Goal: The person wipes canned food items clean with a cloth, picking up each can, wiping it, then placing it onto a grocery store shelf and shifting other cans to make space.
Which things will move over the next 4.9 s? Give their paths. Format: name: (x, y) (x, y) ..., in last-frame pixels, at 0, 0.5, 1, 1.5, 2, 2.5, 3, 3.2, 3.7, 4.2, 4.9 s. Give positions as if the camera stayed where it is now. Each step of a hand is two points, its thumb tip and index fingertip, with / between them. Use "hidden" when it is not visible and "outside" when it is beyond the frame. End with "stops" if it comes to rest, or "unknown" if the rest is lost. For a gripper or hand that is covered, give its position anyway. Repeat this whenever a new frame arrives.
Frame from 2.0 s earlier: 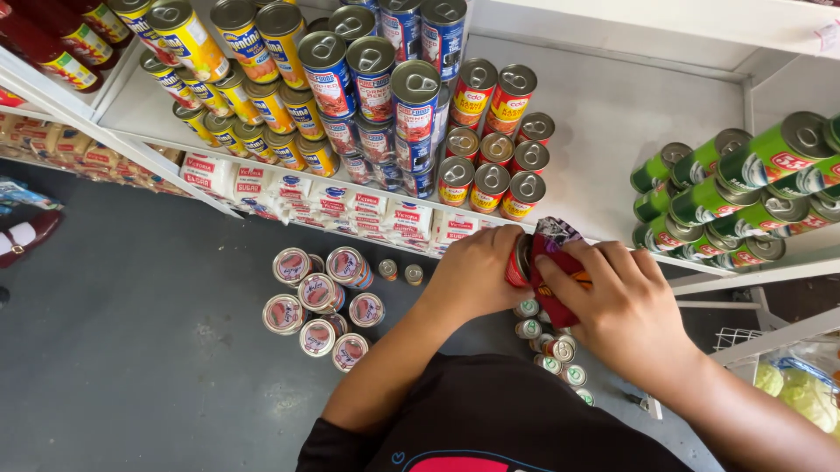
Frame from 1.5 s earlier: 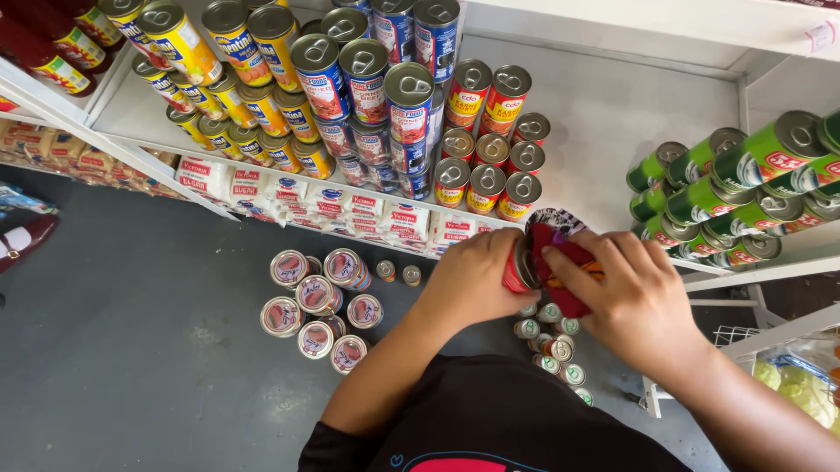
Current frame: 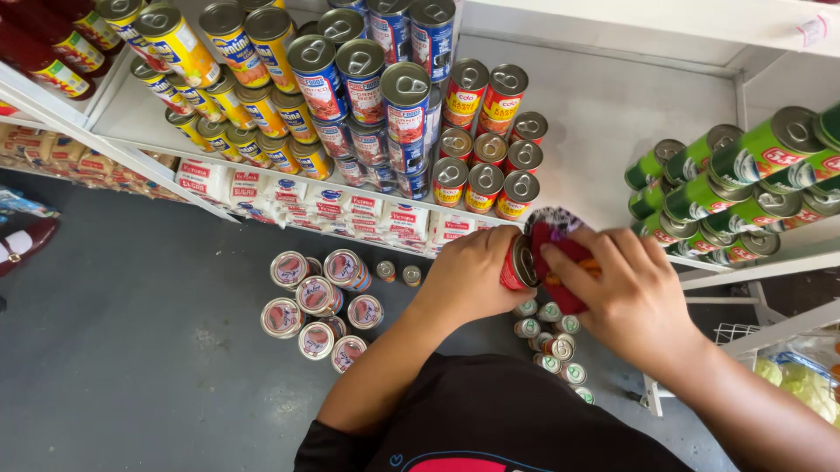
red and yellow CDO can: (516, 264) (514, 261) (512, 257) (517, 262) (517, 264) (513, 268) (517, 264) (518, 268) (512, 254) (508, 254) (473, 221)
dark red patterned cloth: (563, 258) (562, 263) (560, 266) (561, 260) (560, 250) (550, 259) (559, 261) (555, 254) (558, 253) (558, 266) (521, 283)
left hand: (533, 288)/(515, 241) (531, 289)/(516, 237) (530, 284)/(514, 232) (530, 287)/(514, 238) (534, 289)/(517, 238) (533, 287)/(511, 243) (537, 287)/(519, 241) (537, 286)/(518, 243) (533, 280)/(513, 231) (532, 278)/(510, 226) (484, 203)/(464, 174)
right hand: (582, 299)/(551, 248) (583, 308)/(552, 256) (583, 308)/(548, 257) (573, 294)/(549, 246) (573, 290)/(548, 242) (577, 305)/(535, 254) (579, 303)/(544, 256) (570, 291)/(539, 245) (568, 289)/(547, 241) (579, 308)/(542, 257) (524, 308)/(522, 269)

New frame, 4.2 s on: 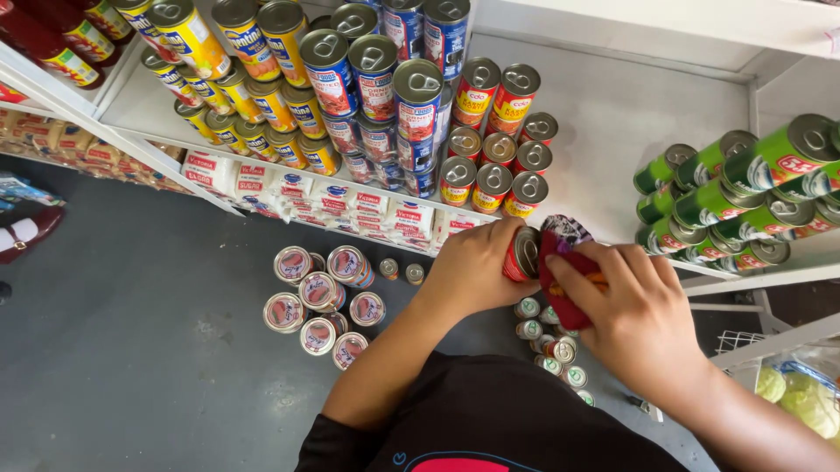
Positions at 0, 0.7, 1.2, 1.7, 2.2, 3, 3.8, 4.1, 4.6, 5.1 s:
red and yellow CDO can: (518, 254) (487, 222) (514, 237) (526, 184) (589, 115) (573, 94) (568, 96) (570, 150) stops
dark red patterned cloth: (568, 269) (530, 284) (557, 263) (573, 247) (614, 162) (596, 137) (592, 142) (608, 151) (528, 288) (505, 294)
left hand: (541, 280)/(521, 227) (495, 203)/(476, 173) (506, 211)/(509, 192) (531, 173)/(516, 132) (593, 124)/(579, 76) (557, 110)/(560, 65) (549, 121)/(559, 62) (574, 138)/(587, 81) (475, 273)/(473, 252) (486, 279)/(491, 241)
right hand: (588, 311)/(553, 259) (532, 309)/(532, 270) (546, 276)/(564, 239) (572, 258)/(568, 222) (585, 140)/(599, 104) (558, 117)/(574, 94) (555, 126)/(571, 94) (583, 129)/(601, 98) (508, 283)/(514, 261) (493, 284)/(510, 257)

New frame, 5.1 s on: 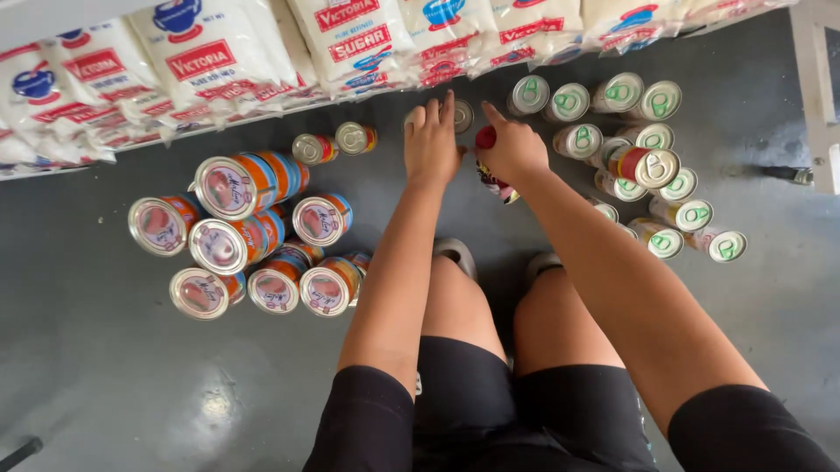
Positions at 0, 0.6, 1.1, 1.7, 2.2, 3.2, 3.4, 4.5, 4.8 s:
red and yellow CDO can: (459, 117) (489, 216) (570, 417) hidden outside outside outside outside outside
dark red patterned cloth: (493, 164) (516, 244) (830, 425) hidden hidden hidden hidden hidden hidden
left hand: (462, 150)/(449, 92) (492, 232)/(477, 193) (586, 433)/(548, 379) unknown
right hand: (473, 157)/(486, 104) (499, 245)/(505, 192) outside unknown

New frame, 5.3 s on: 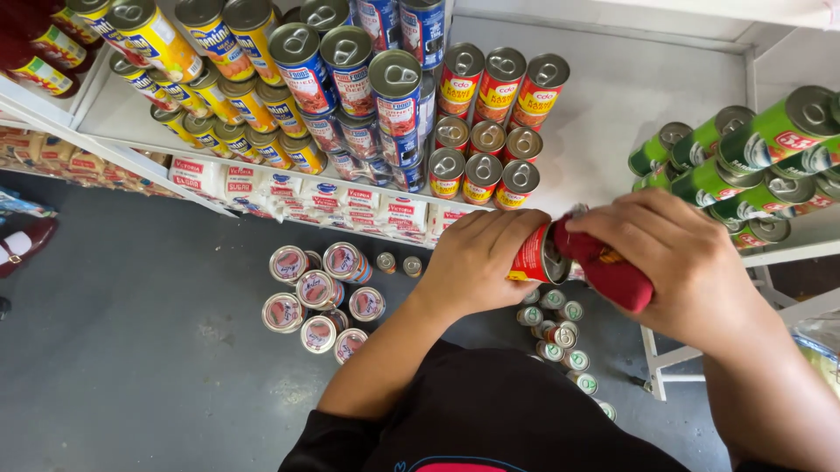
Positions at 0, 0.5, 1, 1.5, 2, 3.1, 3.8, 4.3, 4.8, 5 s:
red and yellow CDO can: (535, 256) (514, 224) (528, 235) (525, 251) (518, 215) (523, 279) (502, 225) (504, 239) (519, 248) (518, 205)
dark red patterned cloth: (604, 264) (610, 245) (577, 221) (557, 244) (511, 259) (527, 228) (534, 264) (561, 255) (554, 232) (514, 257)
left hand: (544, 267)/(542, 215) (550, 260)/(528, 199) (526, 218)/(515, 195) (511, 205)/(532, 194) (474, 199)/(524, 191) (510, 220)/(539, 221) (453, 175)/(527, 181) (472, 177)/(522, 182) (485, 186)/(529, 184) (477, 176)/(538, 190)
right hand: (589, 271)/(580, 220) (591, 255)/(593, 202) (545, 242)/(574, 186) (539, 252)/(557, 207) (513, 308)/(512, 302) (553, 279)/(538, 273) (566, 324)/(545, 320) (587, 293)/(562, 291) (597, 280)/(567, 273) (545, 308)/(527, 304)

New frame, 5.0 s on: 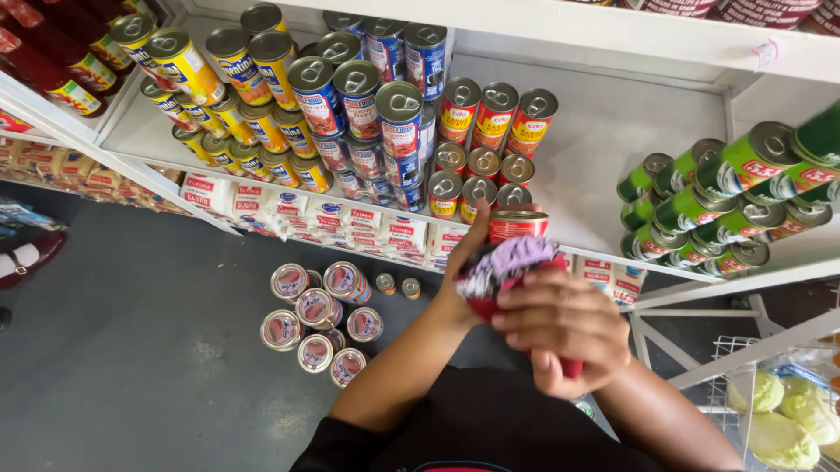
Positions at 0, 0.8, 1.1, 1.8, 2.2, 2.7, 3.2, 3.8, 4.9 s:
red and yellow CDO can: (517, 233) (502, 239) (524, 284) (503, 236) (513, 239) (511, 257) (517, 272) hidden (489, 228)
dark red patterned cloth: (512, 278) (531, 256) (550, 253) (521, 284) (515, 287) (545, 275) (553, 258) (526, 259) (569, 265)
left hand: (479, 206)/(535, 220) (500, 228)/(521, 215) (490, 212)/(550, 227) (460, 205)/(511, 200) (476, 204)/(528, 207) (487, 218)/(518, 212) (498, 221)/(531, 220) (517, 233)/(541, 231) (442, 199)/(489, 200)
right hand: (540, 326)/(524, 323) (565, 300)/(544, 295) (583, 304)/(561, 301) (549, 346)/(530, 341) (541, 345)/(527, 339) (568, 326)/(552, 324) (578, 299)/(558, 296) (571, 295)/(549, 291) (564, 300)/(555, 298)

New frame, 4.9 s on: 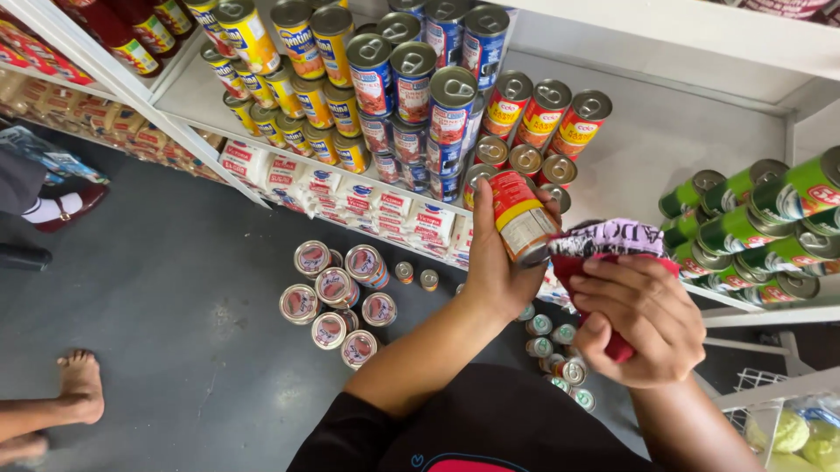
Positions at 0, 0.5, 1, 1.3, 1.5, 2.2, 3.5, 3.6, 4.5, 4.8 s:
red and yellow CDO can: (521, 218) (525, 217) (525, 221) (531, 222) (533, 224) (540, 222) stops
dark red patterned cloth: (606, 262) (585, 269) (582, 278) (590, 272) (609, 268) (593, 280) (606, 273) stops
left hand: (475, 184)/(524, 189) (473, 183)/(532, 191) (475, 186)/(539, 198) (480, 192)/(544, 203) (476, 196)/(542, 199) (488, 195)/(553, 197) (488, 197)/(546, 197) (495, 200)/(553, 200) (520, 205)/(556, 207) (511, 203)/(550, 201)
right hand: (596, 297)/(587, 295) (572, 307)/(563, 302) (562, 318)/(553, 311) (582, 309)/(574, 305) (590, 301)/(580, 297) (583, 316)/(579, 313) (593, 306)/(584, 302) (612, 297)/(603, 295) (619, 297)/(609, 298) (607, 305)/(597, 304)

